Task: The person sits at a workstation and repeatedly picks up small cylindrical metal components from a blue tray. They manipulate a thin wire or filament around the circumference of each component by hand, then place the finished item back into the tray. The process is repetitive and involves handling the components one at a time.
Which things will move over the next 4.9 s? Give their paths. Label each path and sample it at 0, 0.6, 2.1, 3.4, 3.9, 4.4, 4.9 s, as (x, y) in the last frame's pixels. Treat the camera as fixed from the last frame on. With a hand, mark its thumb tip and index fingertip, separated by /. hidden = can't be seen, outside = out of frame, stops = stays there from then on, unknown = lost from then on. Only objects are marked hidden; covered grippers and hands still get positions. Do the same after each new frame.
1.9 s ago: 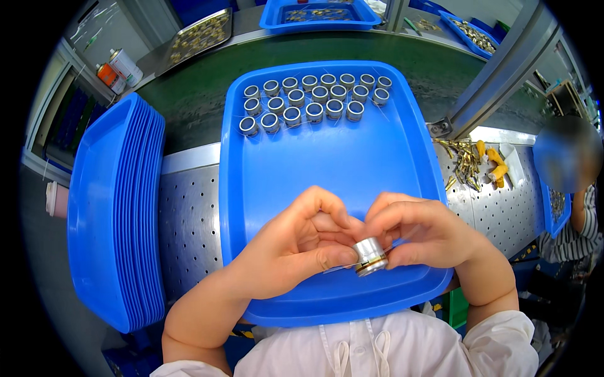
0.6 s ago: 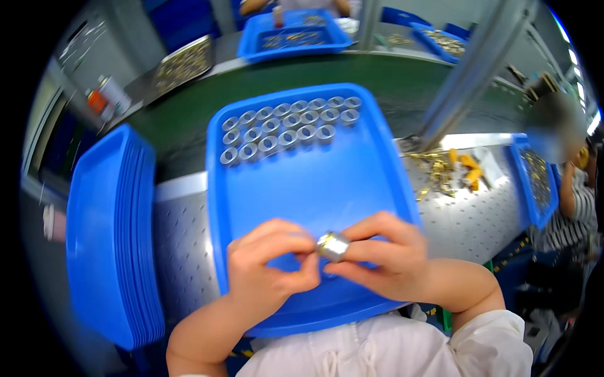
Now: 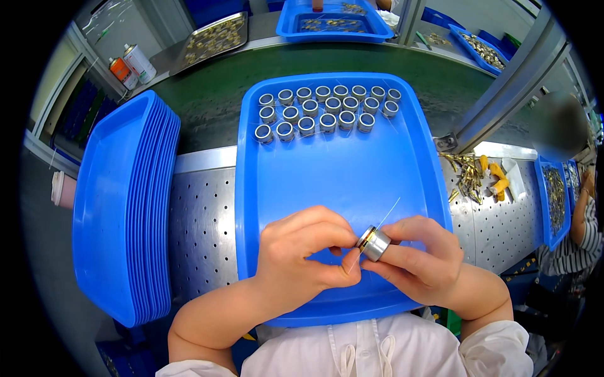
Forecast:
silver metal cylinder with gold band and thin filament: (374, 243) (372, 232) (363, 237) (369, 229) stops
left hand: (351, 253)/(352, 242) (354, 245)/(356, 232) (346, 243)/(344, 237) stops
right hand: (367, 264)/(376, 246) (375, 250)/(380, 236) (371, 259)/(371, 242) (370, 252)/(372, 232) (368, 258)/(372, 239) (375, 258)/(378, 238) (371, 256)/(372, 235)

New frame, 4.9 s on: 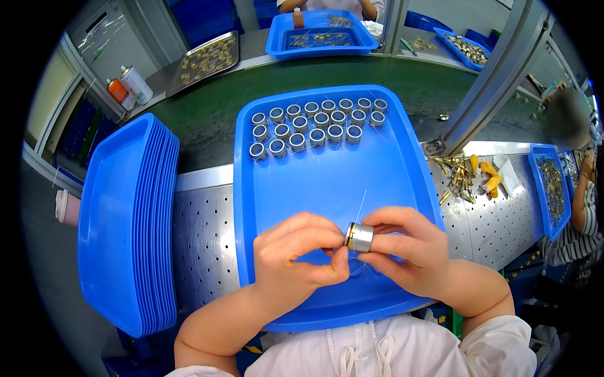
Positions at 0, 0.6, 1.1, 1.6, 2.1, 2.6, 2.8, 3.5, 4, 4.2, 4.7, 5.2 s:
silver metal cylinder with gold band and thin filament: (359, 238) (362, 233) (326, 241) (341, 235) (355, 230) (366, 232) (362, 238) (366, 236) (363, 241) (363, 238) (364, 240) (364, 233)
left hand: (340, 247)/(339, 241) (345, 243)/(346, 237) (307, 245)/(306, 238) (295, 216)/(300, 220) (333, 244)/(338, 233) (344, 245)/(348, 234) (344, 245)/(343, 239) (348, 250)/(350, 238) (344, 250)/(346, 240) (347, 249)/(348, 235) (344, 248)/(345, 240) (345, 247)/(347, 234)
right hand: (363, 259)/(362, 239) (363, 256)/(365, 236) (347, 268)/(348, 254) (325, 244)/(326, 237) (361, 251)/(360, 235) (367, 251)/(371, 235) (367, 255)/(366, 240) (368, 258)/(370, 239) (366, 257)/(366, 241) (372, 252)/(369, 241) (366, 258)/(367, 243) (368, 251)/(372, 236)

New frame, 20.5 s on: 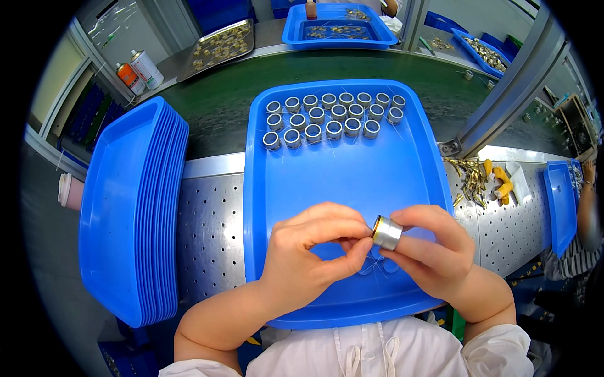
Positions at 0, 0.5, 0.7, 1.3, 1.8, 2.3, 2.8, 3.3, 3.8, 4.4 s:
silver metal cylinder with gold band and thin filament: (387, 233) (385, 230) (387, 229) (383, 234) (383, 239) (387, 234) (386, 236) (392, 245) (392, 254) (393, 251)
left hand: (361, 248)/(368, 233) (365, 249)/(368, 236) (363, 247)/(369, 234) (353, 246)/(362, 237) (353, 249)/(359, 239) (363, 251)/(368, 239) (359, 252)/(364, 240) (382, 274)/(383, 219) (379, 278)/(384, 236) (377, 276)/(382, 233)
right hand: (384, 254)/(389, 235) (383, 253)/(393, 233) (386, 250)/(393, 230) (393, 253)/(395, 237) (382, 258)/(388, 239) (382, 259)/(391, 235) (384, 257)/(391, 239) (389, 262)/(394, 247) (388, 273)/(392, 256) (389, 269)/(395, 251)

